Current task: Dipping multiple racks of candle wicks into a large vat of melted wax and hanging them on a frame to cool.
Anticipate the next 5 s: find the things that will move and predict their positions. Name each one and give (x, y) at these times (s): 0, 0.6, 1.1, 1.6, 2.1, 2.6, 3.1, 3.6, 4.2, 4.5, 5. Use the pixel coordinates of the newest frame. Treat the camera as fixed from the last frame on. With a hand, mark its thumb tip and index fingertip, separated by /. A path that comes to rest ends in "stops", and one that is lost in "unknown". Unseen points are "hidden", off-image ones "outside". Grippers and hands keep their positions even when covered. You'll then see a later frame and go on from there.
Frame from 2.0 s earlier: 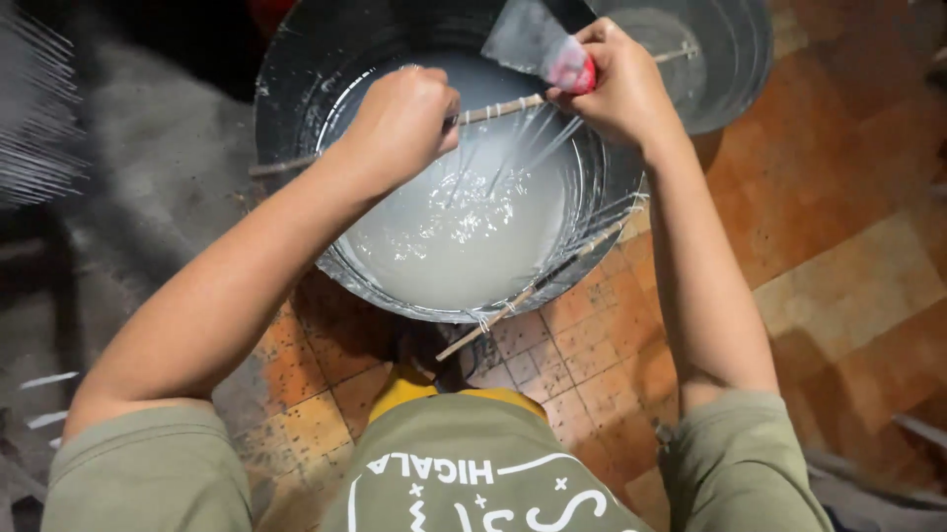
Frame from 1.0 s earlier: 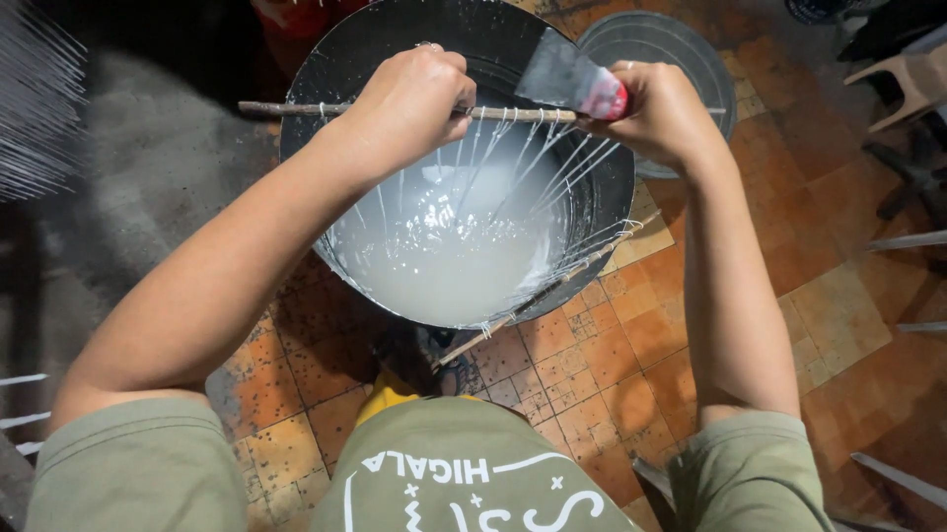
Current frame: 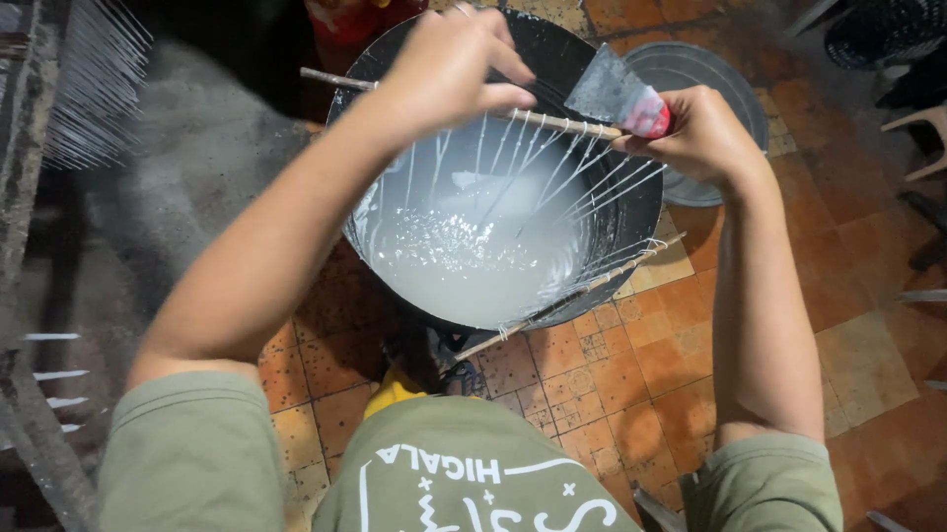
grey-brown wooden stick with wicks: (518, 114) (522, 115) (515, 116) (541, 105) (551, 92) (558, 44) outside (532, 25) (526, 27) (520, 18) outside
red-handled metal scraper: (636, 106) (639, 103) (635, 101) (655, 91) (656, 199) (584, 206) (556, 228) (621, 113) (542, 191) (532, 195) (524, 205)
left hand: (530, 110)/(528, 84) (507, 128)/(507, 105) (464, 110)/(463, 92) (381, 91)/(379, 78) (374, 81)/(372, 74) (355, 43)/(354, 35) outside (352, 31)/(349, 28) (352, 20)/(347, 17) (347, 10)/(346, 8) outside
right hand: (616, 150)/(627, 142) (618, 148)/(628, 138) (618, 145)/(623, 132) (633, 132)/(660, 127) (643, 206)/(642, 201) (577, 217)/(581, 224) (557, 231)/(562, 240) (610, 126)/(613, 136) (540, 202)/(547, 207) (533, 206)/(539, 215) (526, 216)/(534, 223)

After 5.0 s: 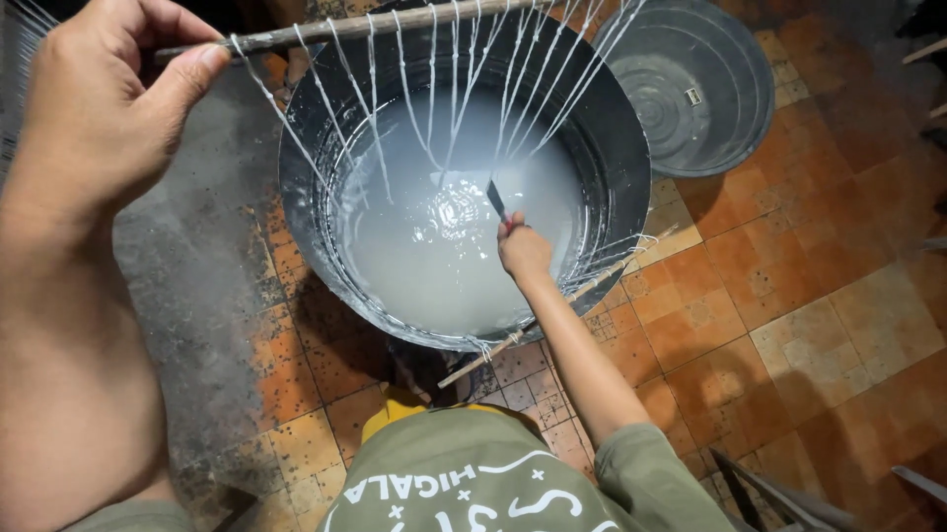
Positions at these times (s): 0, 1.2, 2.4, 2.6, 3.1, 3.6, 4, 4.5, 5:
grey-brown wooden stick with wicks: (436, 15) (433, 23) (455, 33) (462, 32) (475, 42) (464, 32) (454, 32) (453, 41) (478, 41)
red-handled metal scraper: (502, 211) (504, 213) (483, 218) (490, 250) (539, 138) (489, 232) (518, 199) (469, 219) (509, 187)
left hand: (220, 52)/(216, 44) (213, 65)/(212, 59) (242, 69)/(246, 67) (252, 67)/(256, 67) (265, 75)/(262, 73) (257, 68)/(264, 70) (256, 71)/(270, 98) (257, 64)/(271, 104) (273, 76)/(277, 83)
right hand: (504, 223)/(514, 229) (505, 226)/(512, 233) (484, 234)/(494, 237) (493, 256)/(501, 261) (529, 161)/(535, 169) (492, 245)/(502, 251) (508, 220)/(511, 231) (473, 237)/(483, 241) (498, 208)/(505, 220)

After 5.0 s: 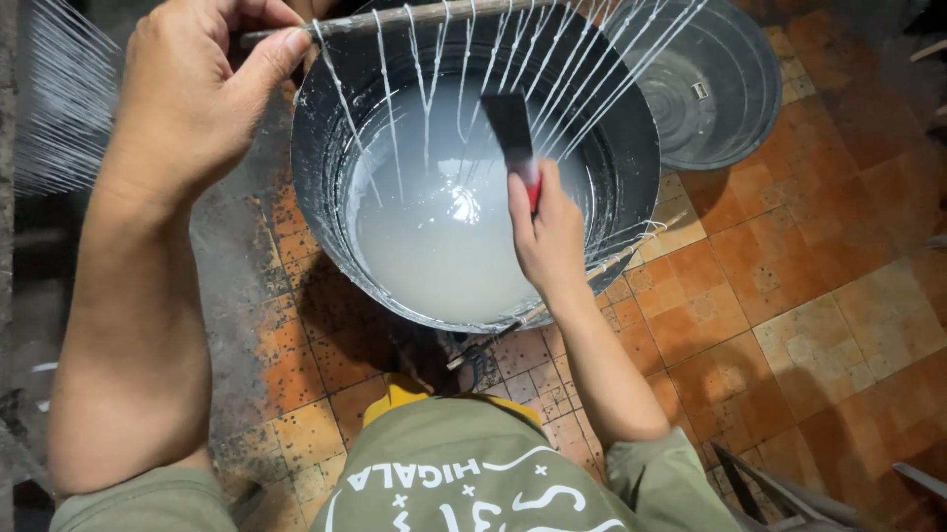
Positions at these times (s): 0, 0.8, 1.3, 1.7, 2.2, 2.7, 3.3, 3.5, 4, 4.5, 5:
grey-brown wooden stick with wicks: (500, 6) (543, 23) (547, 53) (545, 41) (567, 42) (567, 45) (554, 29) (548, 28) (546, 27) (547, 25) (552, 54)
red-handled metal scraper: (522, 163) (483, 256) (472, 175) (465, 222) (548, 231) (558, 167) (495, 236) (502, 258) (486, 198) (472, 263) (579, 59)
left hand: (298, 38)/(303, 45) (339, 66)/(332, 62) (351, 96)/(344, 96) (356, 86)/(345, 86) (375, 74)/(336, 76) (383, 79)/(337, 81) (369, 71)/(325, 73) (367, 70)/(323, 71) (368, 70)/(326, 69) (367, 70)/(323, 74) (369, 97)/(321, 105)
right hand: (511, 184)/(518, 196) (486, 256)/(496, 262) (473, 191)/(480, 203) (468, 237)/(480, 243) (547, 251)/(543, 258) (552, 187)/(548, 190) (498, 245)/(507, 255) (508, 266)/(520, 278) (488, 211)/(490, 223) (479, 281)/(491, 277) (504, 86)/(529, 60)

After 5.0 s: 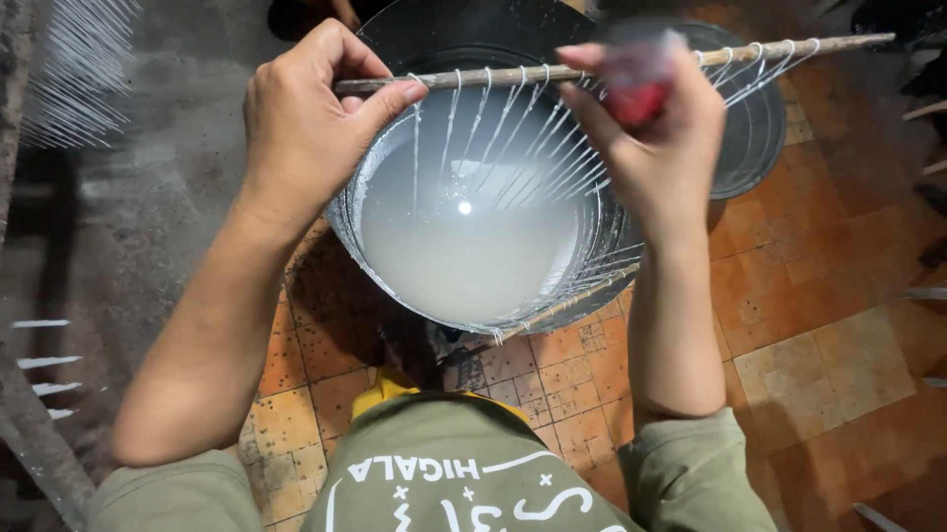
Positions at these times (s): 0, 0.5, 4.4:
grey-brown wooden stick with wicks: (607, 66) (605, 68) outside
red-handled metal scraper: (638, 74) (644, 45) (15, 38)
right hand: (560, 91)/(590, 69) (588, 66)/(600, 45) outside/(8, 68)

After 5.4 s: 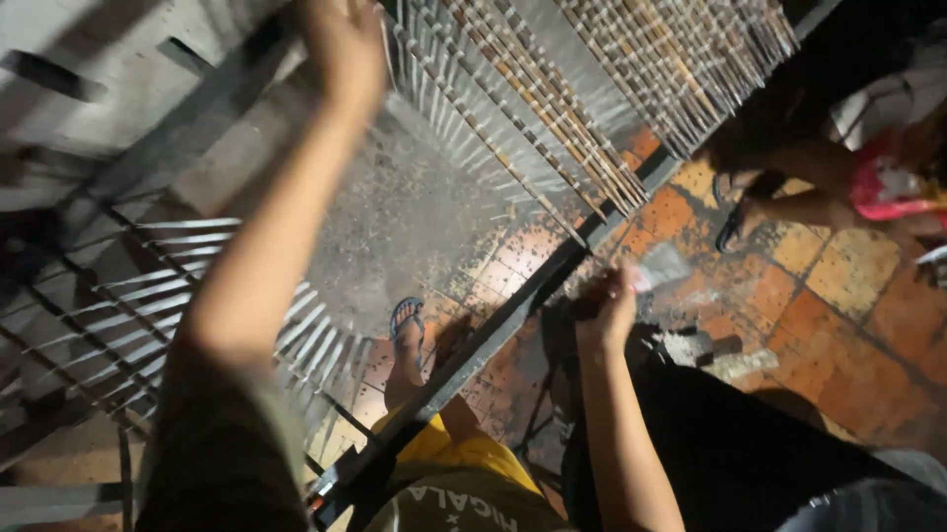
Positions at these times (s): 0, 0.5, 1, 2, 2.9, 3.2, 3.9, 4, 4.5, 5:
red-handled metal scraper: (642, 275) (468, 191) (411, 229) (427, 169) (403, 142) (424, 181) (544, 393) (628, 511) outside outside
left hand: (394, 38)/outside (471, 258)/(466, 237) (429, 276)/(418, 267) (428, 192)/(418, 187) (409, 162)/(397, 156) (391, 221)/(397, 207) (515, 424)/(511, 395) outside/(593, 501) outside outside
right hand: (623, 261)/(614, 274) (599, 234)/(627, 220) (609, 222)/(617, 221) (614, 256)/(634, 253) (620, 259)/(624, 257) (612, 273)/(617, 272) outside outside outside outside

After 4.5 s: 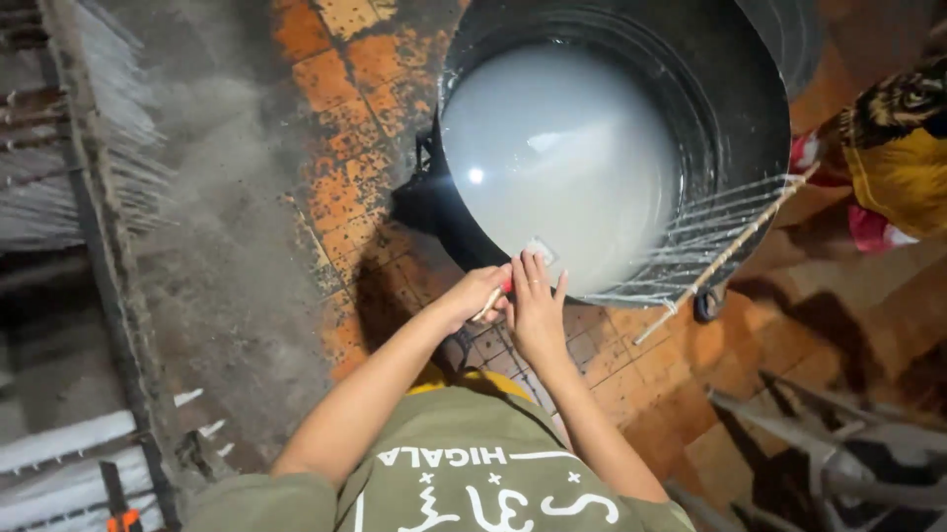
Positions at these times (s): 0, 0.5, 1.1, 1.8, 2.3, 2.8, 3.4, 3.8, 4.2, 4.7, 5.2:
light tan wooden stick with wicks: (729, 253) (729, 253) (729, 253) (729, 253) (729, 253) (745, 244) (775, 180) (773, 132) (751, 134) (768, 148) (770, 152)
red-handled metal scraper: (521, 270) (496, 299) (439, 295) (403, 269) (684, 260) outside outside (924, 112) (916, 134) (891, 139) (900, 138)
left hand: (511, 265)/(511, 284) (482, 310)/(491, 300) (430, 323)/(439, 302) (404, 306)/(399, 267) (646, 296)/(644, 263) (719, 276)/(712, 268) (757, 198)/(746, 197) (739, 147)/(729, 142) (740, 152)/(724, 148) (761, 160)/(756, 153) (761, 163)/(756, 155)
right hand: (507, 306)/(512, 257) (474, 335)/(494, 288) (489, 293)/(504, 257) (594, 232)/(590, 221) (666, 261)/(641, 256) (886, 250)/(892, 241) (937, 142)/outside (900, 131)/(898, 107) (860, 131)/(873, 125) (848, 135)/(860, 123) (857, 135)/(867, 124)

